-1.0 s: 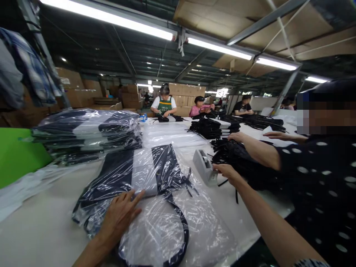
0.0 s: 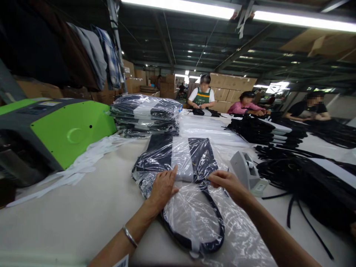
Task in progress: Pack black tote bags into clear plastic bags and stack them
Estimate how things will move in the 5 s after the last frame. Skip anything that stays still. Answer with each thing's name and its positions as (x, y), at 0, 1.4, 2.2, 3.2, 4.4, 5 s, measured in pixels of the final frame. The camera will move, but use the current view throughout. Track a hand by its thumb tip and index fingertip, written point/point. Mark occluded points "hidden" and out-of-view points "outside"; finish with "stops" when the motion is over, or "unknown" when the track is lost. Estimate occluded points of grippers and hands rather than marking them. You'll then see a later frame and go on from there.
black tote bags in a clear plastic bag: (181, 184) (181, 184) (172, 196) (166, 200) (168, 208) (167, 207)
left hand: (176, 187)/(178, 166) (161, 203)/(160, 182) outside/(158, 259) outside/(166, 232) outside/(150, 253) outside/(158, 243)
right hand: (211, 178)/(212, 184) (210, 172)/(214, 168) outside outside outside outside

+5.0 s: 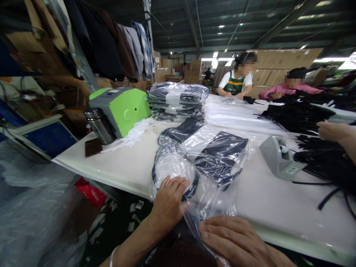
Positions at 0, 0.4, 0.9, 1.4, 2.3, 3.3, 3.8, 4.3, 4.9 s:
black tote bags in a clear plastic bag: (197, 162) (196, 162) (191, 154) (191, 157) (196, 157) (190, 156) (188, 156) (195, 158) (192, 158)
left hand: (187, 200)/(190, 183) (171, 188)/(178, 184) (160, 180)/(161, 188) (154, 186)/(158, 188) (178, 155)/(177, 158) (182, 154)/(176, 159) (181, 154)/(176, 159) (179, 155)/(178, 157) (179, 155)/(179, 158)

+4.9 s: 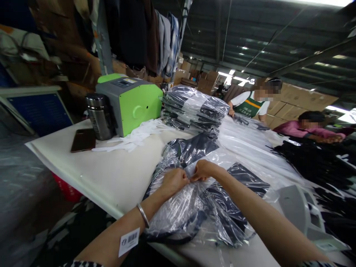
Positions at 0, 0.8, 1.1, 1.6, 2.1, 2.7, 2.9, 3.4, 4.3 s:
left hand: (187, 180)/(186, 183) (187, 181)/(186, 183) (186, 181)/(185, 182) (186, 180)/(186, 182) (189, 180)/(182, 182) (190, 181)/(182, 183) (190, 181)/(183, 183) (186, 181)/(182, 182) (180, 185)/(179, 185)
right hand: (192, 182)/(199, 179) (194, 179)/(200, 181) (195, 181)/(201, 180) (233, 171)/(238, 160) (332, 226)/(337, 236) (340, 246)/(352, 259) (338, 253)/outside (205, 192)/(209, 196) (193, 160)/(197, 150)

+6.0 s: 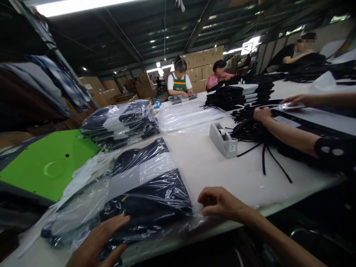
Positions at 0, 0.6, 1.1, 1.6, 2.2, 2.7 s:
black tote bags in a clear plastic bag: (131, 191) (125, 199) (121, 200) (122, 199) (123, 200) (120, 201)
left hand: (122, 244)/(127, 220) (171, 211)/(176, 200) (183, 217)/(179, 203) (178, 207)/(179, 202) (178, 211)/(183, 207) (177, 211)/(181, 205)
right hand: (205, 213)/(201, 204) (191, 218)/(196, 215) (191, 199)/(185, 202) (185, 204)/(184, 204) (190, 207)/(182, 207) (183, 199)/(189, 202)

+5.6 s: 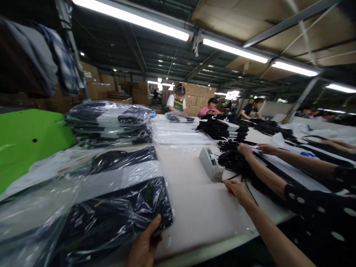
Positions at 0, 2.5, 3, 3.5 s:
black tote bags in a clear plastic bag: (103, 204) (93, 232) (132, 180) (126, 180)
right hand: (216, 180)/(223, 186) (160, 255)/(161, 250) (145, 211)/(150, 214) (129, 232)/(121, 223)

